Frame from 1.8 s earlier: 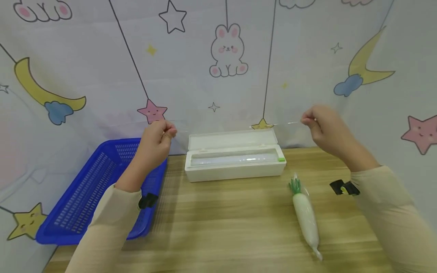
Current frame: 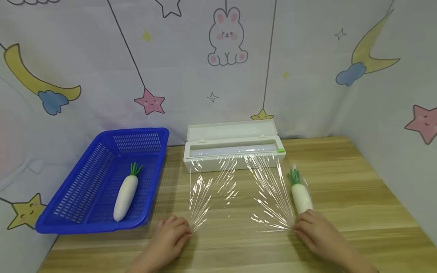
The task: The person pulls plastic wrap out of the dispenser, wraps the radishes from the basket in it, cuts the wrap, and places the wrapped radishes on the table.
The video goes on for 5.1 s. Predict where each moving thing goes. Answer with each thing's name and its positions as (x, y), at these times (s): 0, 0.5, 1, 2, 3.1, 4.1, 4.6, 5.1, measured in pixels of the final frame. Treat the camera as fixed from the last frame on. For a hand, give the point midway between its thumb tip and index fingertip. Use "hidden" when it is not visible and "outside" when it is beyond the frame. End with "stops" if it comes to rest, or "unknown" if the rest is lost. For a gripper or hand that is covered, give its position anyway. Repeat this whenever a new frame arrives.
white radish with green top: (126, 194) (126, 194) (126, 194) (126, 194) (126, 194) (128, 193) (129, 187) (125, 171)
left hand: (189, 233) (191, 232) (189, 235) (134, 169) (123, 167) (129, 185) (129, 179) (125, 162)

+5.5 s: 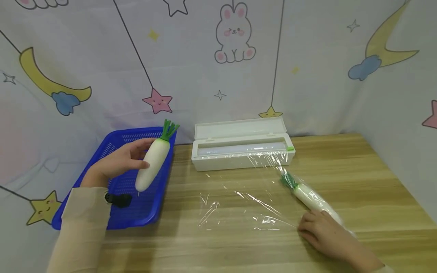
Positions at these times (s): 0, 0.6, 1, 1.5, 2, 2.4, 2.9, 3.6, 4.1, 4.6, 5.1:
clear plastic wrap sheet: (245, 193) (245, 193) (246, 180) (245, 184) (245, 181) (245, 182) (246, 183) (245, 189) stops
white radish with green top: (154, 161) (214, 182) (238, 199) (247, 205) (249, 207) (249, 206) (248, 207) (251, 209) (246, 208) stops
left hand: (154, 154) (211, 179) (235, 195) (247, 203) (248, 205) (248, 204) (244, 202) (237, 206) (218, 202) (199, 227) (198, 225)

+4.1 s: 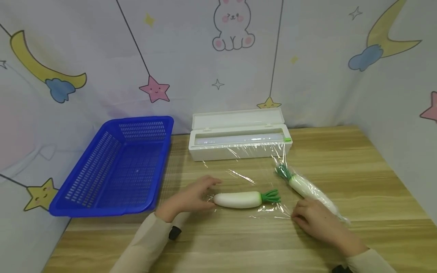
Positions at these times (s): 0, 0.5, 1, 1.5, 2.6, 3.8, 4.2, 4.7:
clear plastic wrap sheet: (243, 182) (242, 182) (243, 182) (242, 179) (241, 175) (241, 172) stops
white radish with green top: (243, 199) (243, 199) (243, 199) (243, 199) (243, 199) (241, 190) stops
left hand: (214, 192) (195, 216) (194, 215) (193, 211) (195, 195) (211, 191) (222, 198) (220, 191)
right hand: (287, 217) (286, 217) (287, 216) (289, 210) (286, 192) (276, 182) (254, 203) (252, 193)

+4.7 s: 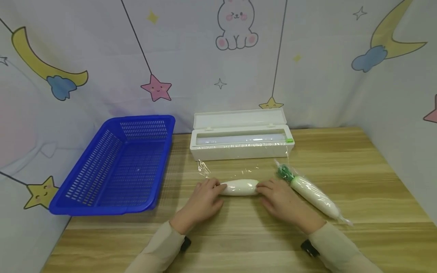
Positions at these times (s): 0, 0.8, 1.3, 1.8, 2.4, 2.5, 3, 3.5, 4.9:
clear plastic wrap sheet: (242, 171) (243, 167) (242, 165) (242, 165) (242, 165) (242, 165) (241, 163) (241, 162) (242, 158)
white radish with green top: (243, 187) (243, 182) (243, 180) (243, 180) (243, 179) (243, 179) (242, 176) (242, 175) (241, 168)
left hand: (221, 192) (223, 183) (223, 180) (223, 180) (222, 177) (222, 177) (222, 174) (222, 176) (221, 166)
right hand: (253, 194) (252, 184) (252, 181) (251, 180) (251, 178) (251, 178) (250, 176) (250, 174) (254, 167)

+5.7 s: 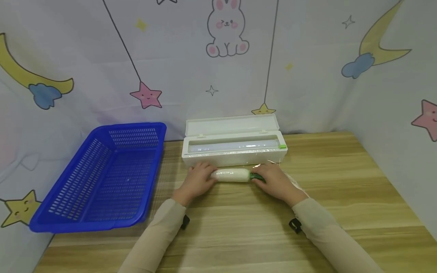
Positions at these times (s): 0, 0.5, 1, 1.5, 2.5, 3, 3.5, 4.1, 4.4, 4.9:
clear plastic wrap sheet: (235, 164) (235, 164) (235, 164) (238, 163) (214, 174) stops
white radish with green top: (234, 175) (234, 175) (235, 174) (237, 176) (246, 189) (240, 190) stops
left hand: (214, 173) (214, 173) (214, 173) (227, 167) (281, 147) (279, 147) (278, 148) stops
right hand: (247, 175) (248, 175) (252, 173) (253, 174) (258, 179) (274, 160) (278, 149) stops

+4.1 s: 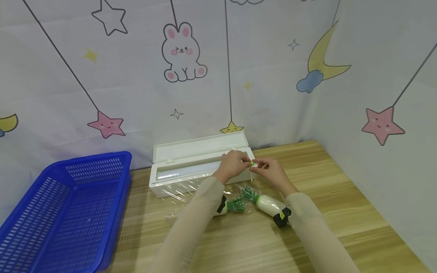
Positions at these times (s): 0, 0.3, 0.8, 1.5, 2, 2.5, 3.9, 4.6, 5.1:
clear plastic wrap sheet: (184, 196) (185, 197) (184, 197) (214, 190) (211, 190) (210, 190) stops
green sliding cutter: (252, 163) (252, 163) (250, 164) (231, 165) (181, 174) (161, 178) hidden (152, 179) (152, 179)
left hand: (247, 163) (247, 163) (246, 163) (227, 166) (178, 175) (158, 177) (161, 186) (150, 188) (154, 182)

